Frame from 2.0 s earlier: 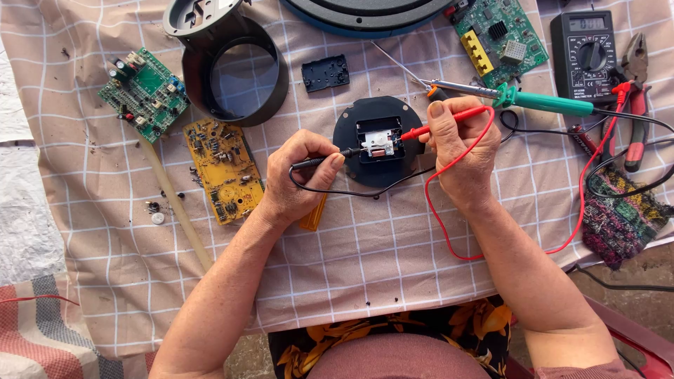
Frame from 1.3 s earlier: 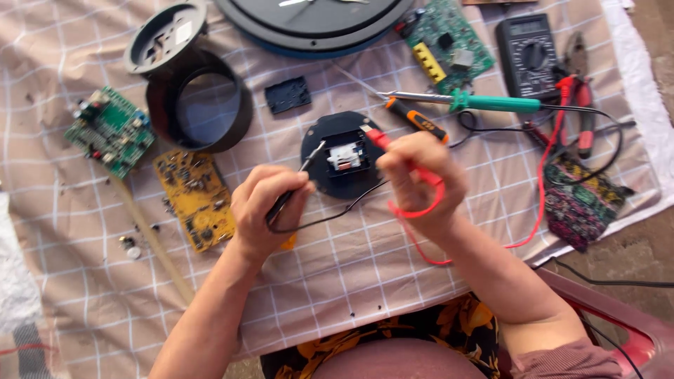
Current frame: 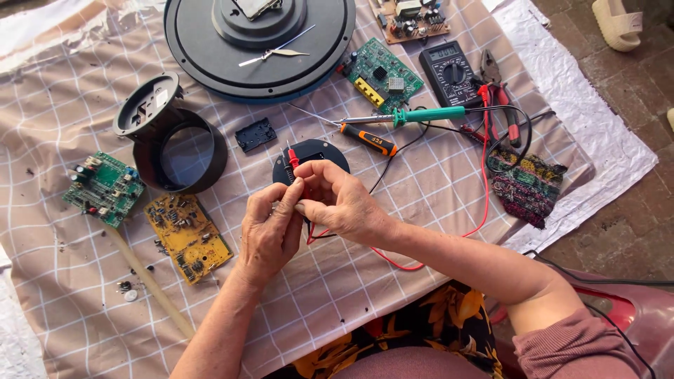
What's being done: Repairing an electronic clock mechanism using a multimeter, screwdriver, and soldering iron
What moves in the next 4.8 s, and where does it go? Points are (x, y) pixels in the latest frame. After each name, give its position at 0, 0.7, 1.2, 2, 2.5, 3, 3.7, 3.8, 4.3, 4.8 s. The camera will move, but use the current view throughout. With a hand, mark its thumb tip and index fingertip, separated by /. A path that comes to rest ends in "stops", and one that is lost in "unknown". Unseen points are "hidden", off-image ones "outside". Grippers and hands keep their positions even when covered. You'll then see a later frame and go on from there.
red multimeter probe: (297, 168) (443, 141) (440, 148) stops
black multimeter probe: (290, 177) (429, 143) (431, 152) stops
orange and black screwdriver: (353, 131) (353, 131) (353, 131) (359, 131) (374, 127) (362, 91) (406, 89) (400, 96) (386, 102) (383, 102)
left hand: (297, 204)/(299, 181) (292, 191)/(271, 164) (287, 187)/(271, 162) (286, 190)/(269, 164) (297, 197)/(271, 163) (313, 218)/(279, 162) (314, 214)/(278, 159) (314, 215)/(279, 160) (312, 210)/(278, 160) (312, 208)/(278, 159)
right hand: (297, 208)/(296, 175) (450, 153)/(437, 139) (442, 159)/(442, 148) (386, 150)/(393, 127) (393, 141)/(406, 120) (355, 69)/(369, 65) (394, 94)/(388, 98) (382, 100)/(380, 105) (367, 108)/(366, 113) (363, 107)/(363, 114)

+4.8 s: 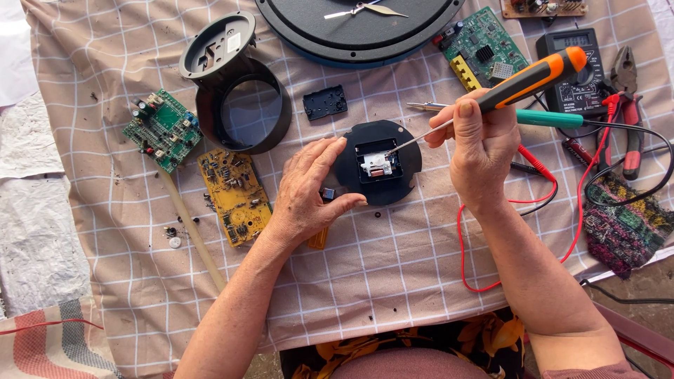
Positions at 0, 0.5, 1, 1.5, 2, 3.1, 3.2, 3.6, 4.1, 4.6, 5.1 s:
orange and black screwdriver: (493, 99) (497, 102) (491, 102) (487, 103) (515, 99) (502, 97) (500, 98) stops
right hand: (466, 101)/(460, 108) (473, 101)/(461, 111) (463, 104)/(457, 117) (457, 103)/(451, 117) (497, 93)/(479, 104) (480, 95)/(470, 105) (478, 96)/(470, 105) (473, 97)/(465, 107) (471, 97)/(464, 107) (474, 96)/(467, 106) (469, 98)/(463, 110)

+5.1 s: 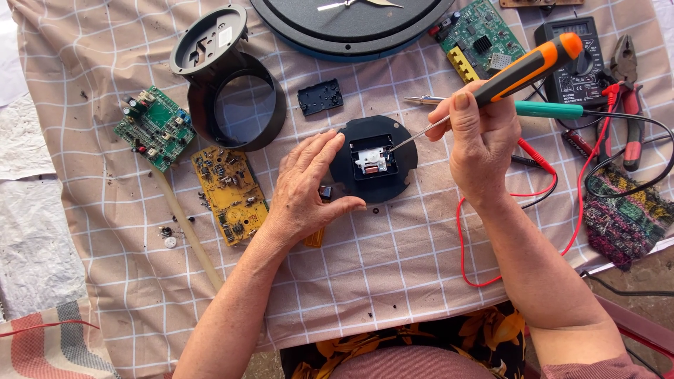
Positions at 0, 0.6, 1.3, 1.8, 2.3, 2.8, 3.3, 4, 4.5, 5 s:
orange and black screwdriver: (489, 92) (485, 95) (481, 95) (507, 89) (490, 95) stops
right hand: (462, 91)/(456, 104) (459, 94)/(452, 104) (451, 96)/(448, 105) (480, 89)/(473, 96) (460, 95)/(449, 110) (454, 97)/(449, 109) (451, 99)/(449, 111) stops

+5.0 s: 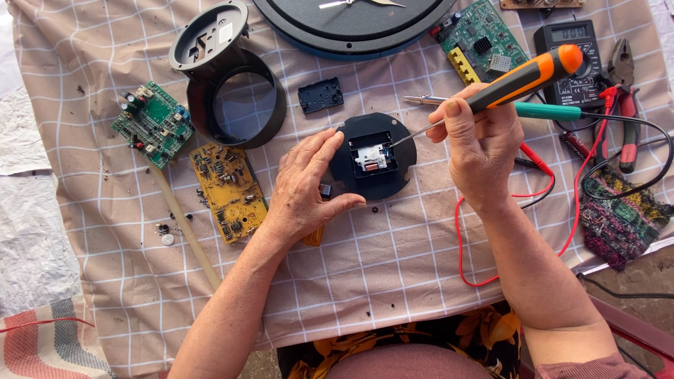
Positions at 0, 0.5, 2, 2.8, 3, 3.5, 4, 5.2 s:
orange and black screwdriver: (487, 96) (485, 96) (487, 96) (480, 128) (464, 132) (451, 135) (530, 95) (506, 107)
right hand: (449, 100)/(449, 110) (448, 98)/(447, 111) (448, 99)/(449, 108) (448, 132)/(444, 131) (431, 138)/(432, 134) (416, 138)/(419, 133) (510, 84)/(512, 79) (494, 91)/(478, 105)

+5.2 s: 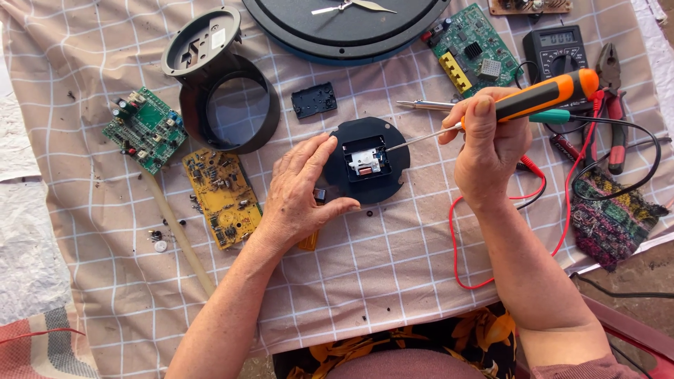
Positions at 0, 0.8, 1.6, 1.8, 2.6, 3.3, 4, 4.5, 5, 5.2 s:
orange and black screwdriver: (497, 111) (484, 118) (497, 113) (493, 113) (502, 113) (464, 96) (435, 119) (425, 140) stops
right hand: (485, 95)/(470, 109) (461, 105)/(454, 119) (479, 98)/(464, 117) (474, 99)/(459, 120) (481, 99)/(471, 109) (447, 93)/(461, 79) (438, 134)/(442, 119) (427, 152)/(435, 144) (520, 100)/(519, 99) (510, 92)/(511, 97)

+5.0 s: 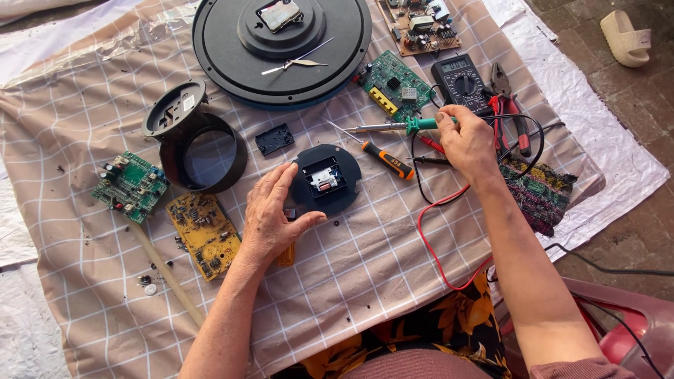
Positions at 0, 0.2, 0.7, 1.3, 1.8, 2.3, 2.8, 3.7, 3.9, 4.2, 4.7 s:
green soldering iron: (412, 125) (413, 126) (453, 122) (499, 90) (387, 82) (420, 93) (413, 110) (402, 120) (400, 122) stops
right hand: (439, 114)/(439, 114) (430, 110)/(435, 114) (473, 95)/(485, 99) (560, 62)/(532, 46) (428, 50)/(405, 59) (439, 74)/(434, 82) (425, 83)/(430, 87) (401, 103)/(411, 104) (399, 104)/(407, 105) stops

